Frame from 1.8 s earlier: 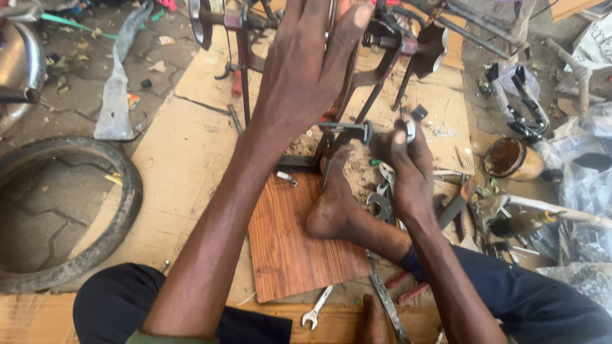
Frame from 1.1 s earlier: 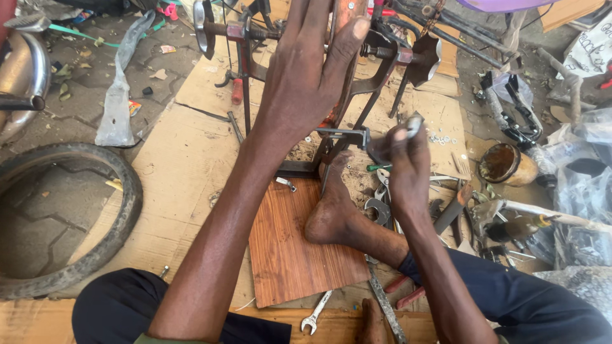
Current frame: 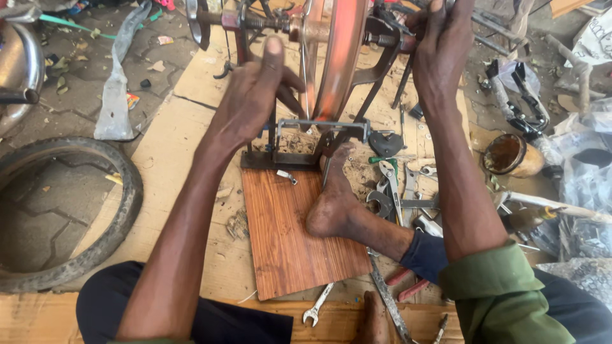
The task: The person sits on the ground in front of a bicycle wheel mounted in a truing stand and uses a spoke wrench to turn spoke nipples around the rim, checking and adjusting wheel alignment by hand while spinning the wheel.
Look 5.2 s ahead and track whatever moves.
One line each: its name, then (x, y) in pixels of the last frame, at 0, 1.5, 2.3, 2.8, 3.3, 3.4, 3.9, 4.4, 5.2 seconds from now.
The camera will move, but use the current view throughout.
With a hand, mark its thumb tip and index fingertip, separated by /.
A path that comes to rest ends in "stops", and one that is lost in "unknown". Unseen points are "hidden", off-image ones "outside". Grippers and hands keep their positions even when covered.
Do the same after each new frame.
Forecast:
orange spoked bicycle wheel: (337, 43) (337, 42) (338, 32) (334, 31) (336, 26) (339, 23) (340, 20) outside outside
round silver spoke wrench: hidden hidden outside (420, 36) (385, 83) (379, 84) (381, 69) hidden hidden
left hand: (265, 45)/(295, 88) (298, 1)/(295, 21) (324, 94)/(315, 104) (317, 106)/(307, 113) (321, 97)/(319, 106) (324, 96)/(318, 109) (327, 89)/(318, 103) (353, 12)/outside (342, 8)/outside
right hand: (439, 5)/outside (440, 1)/outside outside outside (378, 98)/(387, 80) (370, 102)/(392, 68) (367, 92)/(384, 51) (352, 17)/outside outside

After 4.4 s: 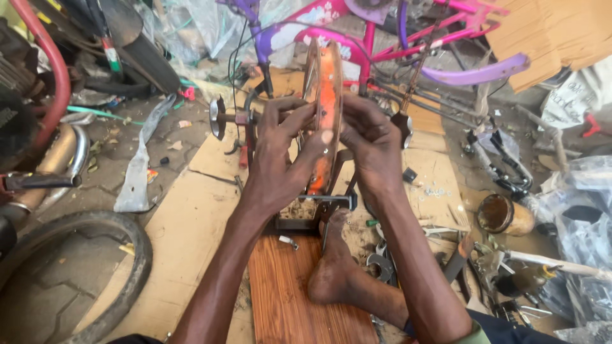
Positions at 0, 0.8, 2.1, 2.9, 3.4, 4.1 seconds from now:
orange spoked bicycle wheel: (325, 117) (325, 116) (316, 115) (316, 120) (313, 115) (314, 113)
round silver spoke wrench: hidden hidden hidden hidden (345, 107) (338, 123)
left hand: (331, 133)/(318, 96) (324, 130)/(309, 101) (274, 93)/(314, 107) (304, 106)/(302, 80) (308, 107)/(305, 102) (306, 121)/(300, 113)
right hand: (333, 128)/(336, 101) (324, 118)/(325, 90) (304, 109)/(310, 98) (317, 109)/(318, 102) (347, 108)/(346, 90) (345, 123)/(343, 105)

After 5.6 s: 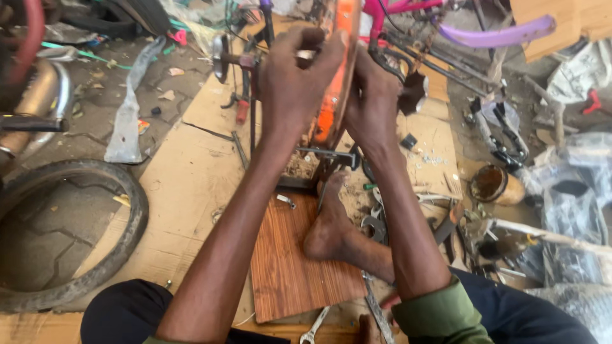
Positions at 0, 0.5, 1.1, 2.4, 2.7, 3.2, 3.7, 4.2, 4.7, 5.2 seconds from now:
orange spoked bicycle wheel: (335, 69) (331, 91) (343, 63) (339, 62) (343, 62) (347, 59) (347, 57) (346, 58) (349, 59) (345, 56)
round silver spoke wrench: hidden hidden (330, 47) hidden hidden (370, 73) hidden hidden hidden (330, 48)
left hand: (338, 36)/(324, 42) (334, 50)/(310, 68) (327, 28)/(337, 51) (322, 45)/(326, 42) (334, 42)/(337, 25) (352, 28)/outside (354, 4)/outside (351, 16)/(336, 44) (336, 15)/(357, 61) (314, 29)/(346, 38)
right hand: (345, 68)/(341, 44) (350, 66)/(348, 57) (347, 58)/(344, 39) (341, 13)/outside (356, 9)/(359, 2) (356, 93)/(374, 61) (345, 60)/(346, 36) (348, 64)/(352, 52) (345, 68)/(349, 35) (331, 55)/(342, 18)

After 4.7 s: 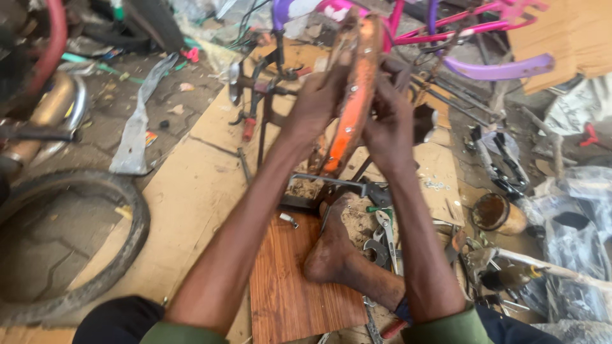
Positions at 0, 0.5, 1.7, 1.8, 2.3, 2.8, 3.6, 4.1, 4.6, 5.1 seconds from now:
orange spoked bicycle wheel: (354, 96) (350, 93) (349, 94) (348, 94) (345, 112) (343, 112) (345, 112) (350, 119) (348, 116) (349, 113)
left hand: (343, 57)/(361, 97) (322, 69)/(351, 76) (330, 40)/(334, 58) (325, 33)/(322, 39) (329, 85)/(338, 98) (283, 74)/(280, 98) (274, 82)/(289, 136) (345, 140)/(315, 156) (328, 85)/(314, 101) (351, 79)/(342, 90)
right hand: (349, 103)/(354, 74) (337, 91)/(349, 59) (346, 90)/(351, 82) (362, 88)/(365, 83) (426, 67)/(435, 72) (424, 74)/(432, 76) stops

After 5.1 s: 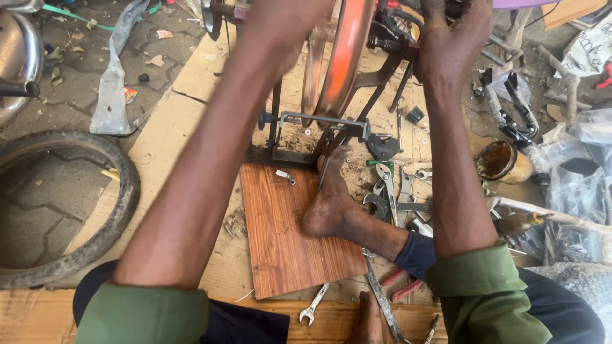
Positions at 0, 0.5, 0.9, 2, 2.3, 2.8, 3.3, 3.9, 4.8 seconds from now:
orange spoked bicycle wheel: (342, 43) (345, 47) (348, 42) (354, 15) (360, 8) (360, 9) (360, 6) (353, 8) (353, 16)
round silver spoke wrench: hidden hidden hidden (393, 37) (390, 18) (376, 33) hidden hidden hidden
left hand: outside/(333, 14) (354, 43)/(338, 61) (348, 60)/(324, 83) (332, 102)/(335, 62) (353, 12)/outside outside outside outside outside/(342, 44)
right hand: outside outside outside/(443, 7) (378, 55)/(402, 32) (370, 41)/outside (360, 57)/(385, 10) (347, 33)/(337, 10) (347, 20)/outside (344, 46)/outside

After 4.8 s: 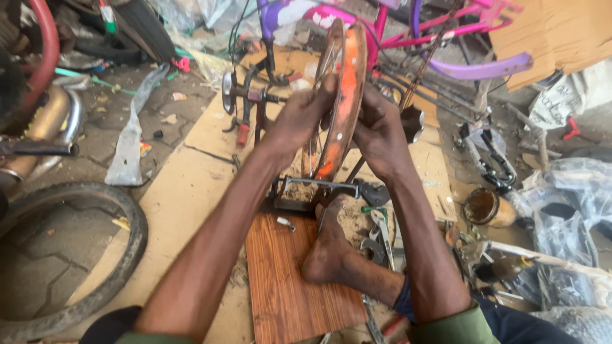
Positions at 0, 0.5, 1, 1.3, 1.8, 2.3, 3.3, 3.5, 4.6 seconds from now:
left hand: (333, 80)/(336, 118) (305, 56)/(321, 59) (354, 40)/(339, 11) (350, 57)/(344, 35) (360, 53)/(352, 52) (347, 57)/(342, 45) (339, 55)/(332, 76) (330, 55)/(341, 89) (333, 33)/(336, 81)
right hand: (338, 123)/(337, 87) (326, 101)/(340, 95) (342, 118)/(341, 112) (354, 130)/(347, 116) (377, 101)/(382, 90) (349, 84)/(342, 77) (348, 101)/(346, 86) (343, 100)/(344, 89) (339, 70)/(343, 64)

